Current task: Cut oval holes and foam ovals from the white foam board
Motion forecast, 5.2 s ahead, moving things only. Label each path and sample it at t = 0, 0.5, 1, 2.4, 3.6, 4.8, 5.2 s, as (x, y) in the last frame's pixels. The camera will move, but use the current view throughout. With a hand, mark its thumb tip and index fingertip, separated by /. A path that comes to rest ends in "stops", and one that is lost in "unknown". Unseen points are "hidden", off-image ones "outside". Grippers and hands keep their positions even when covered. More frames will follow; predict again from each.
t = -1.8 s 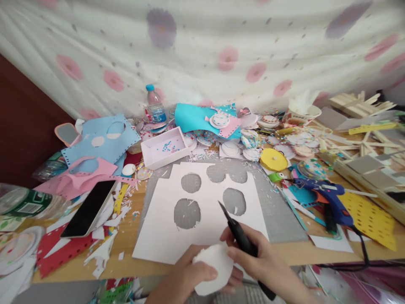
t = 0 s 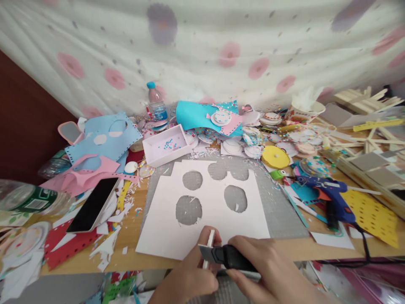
black utility knife: (232, 258) (258, 221) (236, 244) (241, 209) (236, 176) (221, 189) (222, 187)
white foam oval: (208, 251) (197, 248) (211, 246) (215, 228) (202, 181) stops
left hand: (223, 279)/(220, 248) (214, 276)/(210, 244) (214, 263)/(216, 230) (216, 235)/(217, 208) (206, 187)/(202, 163) (201, 192)/(202, 173) (201, 193)/(203, 173)
right hand: (229, 266)/(232, 267) (248, 223)/(250, 227) (215, 242)/(222, 252) (240, 216)/(238, 215) (226, 169)/(223, 173) (213, 191)/(221, 191) (214, 190)/(220, 188)

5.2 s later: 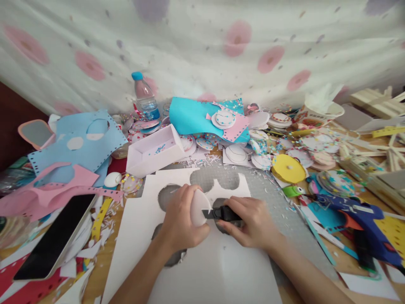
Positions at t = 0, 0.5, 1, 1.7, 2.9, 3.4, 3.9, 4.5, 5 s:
black utility knife: (228, 215) (231, 213) (229, 215) (246, 201) (222, 221) (223, 219) (226, 214) (226, 215) (238, 195)
white foam oval: (200, 209) (200, 210) (201, 211) (207, 214) (202, 208) (203, 208) (202, 213) (212, 205) (212, 209)
left hand: (200, 222)/(203, 195) (199, 225)/(204, 195) (200, 225)/(205, 196) (207, 226)/(213, 193) (208, 222)/(212, 199) (206, 223)/(213, 199) (202, 227)/(214, 203) (217, 216)/(225, 192) (216, 211)/(223, 198)
right hand: (218, 221)/(225, 214) (220, 220)/(224, 212) (219, 223)/(225, 215) (227, 209)/(225, 204) (214, 226)/(221, 222) (213, 226)/(220, 219) (218, 217)/(221, 211) (218, 219)/(222, 213) (229, 195)/(233, 197)

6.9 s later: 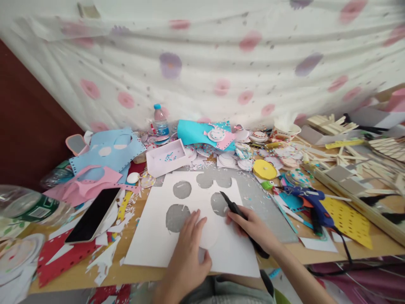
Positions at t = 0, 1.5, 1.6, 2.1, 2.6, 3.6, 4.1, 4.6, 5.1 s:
black utility knife: (241, 220) (255, 231) (251, 231) (232, 226) (229, 225) (232, 226) (230, 225) stops
left hand: (202, 248)/(206, 218) (214, 242)/(214, 219) (215, 240)/(213, 217) stops
right hand: (228, 211)/(228, 222) (247, 229)/(242, 220) (245, 231)/(239, 222) (231, 227)/(231, 226) (232, 228)/(228, 221) (236, 229)/(233, 227) (234, 227)/(229, 221) (235, 227)/(228, 220) (230, 226)/(226, 220)

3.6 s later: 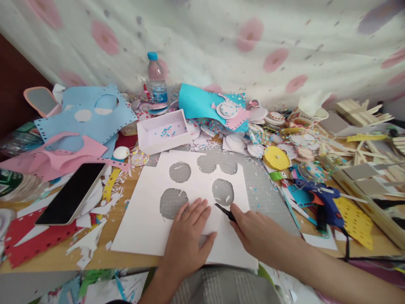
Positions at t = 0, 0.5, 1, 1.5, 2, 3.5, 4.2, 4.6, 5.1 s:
black utility knife: (232, 218) (231, 216) (229, 215) (228, 215) (230, 215) (234, 232) (233, 235) (234, 238) (252, 206)
white foam oval: (208, 221) (208, 221) (209, 221) (209, 221) (209, 221) (209, 222) (208, 221) (208, 221) (200, 230)
left hand: (211, 231)/(213, 210) (211, 231)/(214, 209) (211, 231)/(214, 210) (210, 230)/(212, 209) (211, 230)/(213, 208) (211, 230)/(212, 209) (211, 230)/(213, 208) (211, 230)/(212, 209) (191, 222)/(193, 237)
right hand: (237, 222)/(233, 219) (235, 220)/(229, 212) (237, 220)/(228, 210) (232, 219)/(226, 210) (235, 219)/(229, 212) (237, 235)/(231, 232) (237, 241)/(231, 235) (238, 244)/(232, 236) (252, 211)/(248, 198)

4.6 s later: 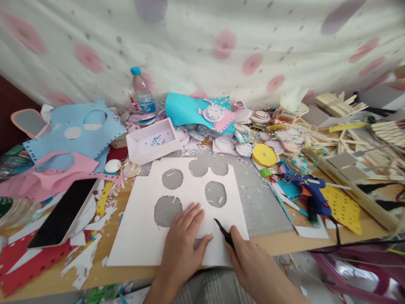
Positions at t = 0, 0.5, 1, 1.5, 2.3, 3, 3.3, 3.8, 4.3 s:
black utility knife: (230, 240) (244, 207) (264, 227) stops
white foam oval: (202, 225) (192, 235) (213, 261) (212, 254) (208, 258) (207, 259) (210, 261) stops
left hand: (206, 234)/(206, 213) (183, 229)/(186, 243) (201, 260)/(207, 252) (193, 253)/(215, 238) (210, 243)/(206, 235) (208, 243)/(206, 236) (210, 246)/(204, 229) stops
right hand: (234, 246)/(228, 238) (243, 211)/(239, 198) (228, 250)/(226, 254) (230, 243)/(223, 225) (229, 254)/(221, 240) (224, 251)/(225, 255) (229, 244)/(236, 266) (224, 244)/(233, 263) (224, 236)/(232, 257)

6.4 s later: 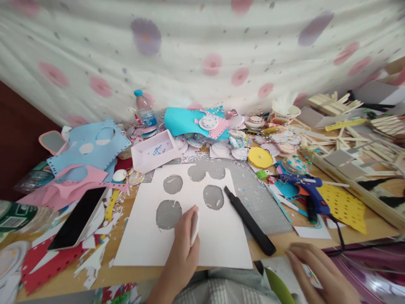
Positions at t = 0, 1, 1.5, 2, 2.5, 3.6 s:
black utility knife: (249, 221) (220, 238) (226, 239) (228, 237) (224, 236) (222, 218)
white foam oval: (194, 227) (196, 234) (197, 234) (195, 234) (196, 236) (200, 237)
left hand: (196, 235)/(195, 208) (199, 243)/(204, 214) stops

